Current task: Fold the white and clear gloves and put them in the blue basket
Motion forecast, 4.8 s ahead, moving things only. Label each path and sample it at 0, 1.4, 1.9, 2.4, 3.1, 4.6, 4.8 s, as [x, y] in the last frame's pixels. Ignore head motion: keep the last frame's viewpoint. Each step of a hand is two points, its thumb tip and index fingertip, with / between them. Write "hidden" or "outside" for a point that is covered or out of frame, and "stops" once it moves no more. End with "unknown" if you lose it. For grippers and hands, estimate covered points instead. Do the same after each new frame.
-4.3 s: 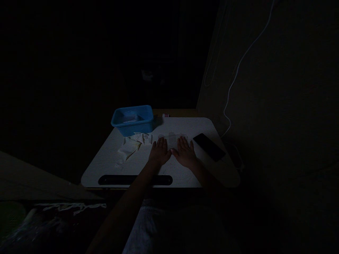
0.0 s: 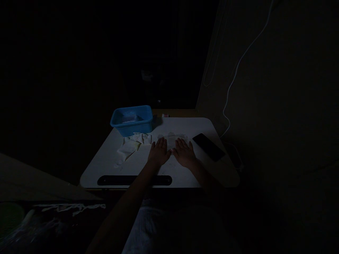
right hand: [172, 150]/[175, 141] [172, 146]/[175, 139] [173, 146]/[177, 137] [174, 146]/[180, 139] [172, 148]/[175, 140] [175, 146]/[183, 138] [172, 149]/[176, 139]

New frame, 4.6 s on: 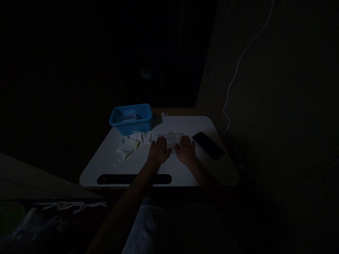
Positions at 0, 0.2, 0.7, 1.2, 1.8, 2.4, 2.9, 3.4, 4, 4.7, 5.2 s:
right hand: [175, 145]/[183, 137] [172, 148]/[176, 138] [173, 146]/[177, 138] [175, 145]/[181, 137] [176, 145]/[183, 138] [172, 149]/[175, 139] [172, 148]/[176, 139] unknown

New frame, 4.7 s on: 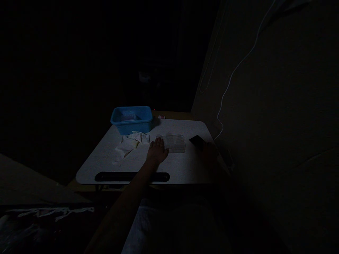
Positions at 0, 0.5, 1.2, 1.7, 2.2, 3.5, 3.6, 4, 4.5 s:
right hand: [197, 147]/[204, 142] [195, 147]/[203, 140] [178, 152]/[182, 145] [188, 151]/[191, 143] [182, 146]/[185, 140] [175, 152]/[172, 148] [174, 154]/[171, 151] [174, 152]/[173, 154] [175, 152]/[173, 154]

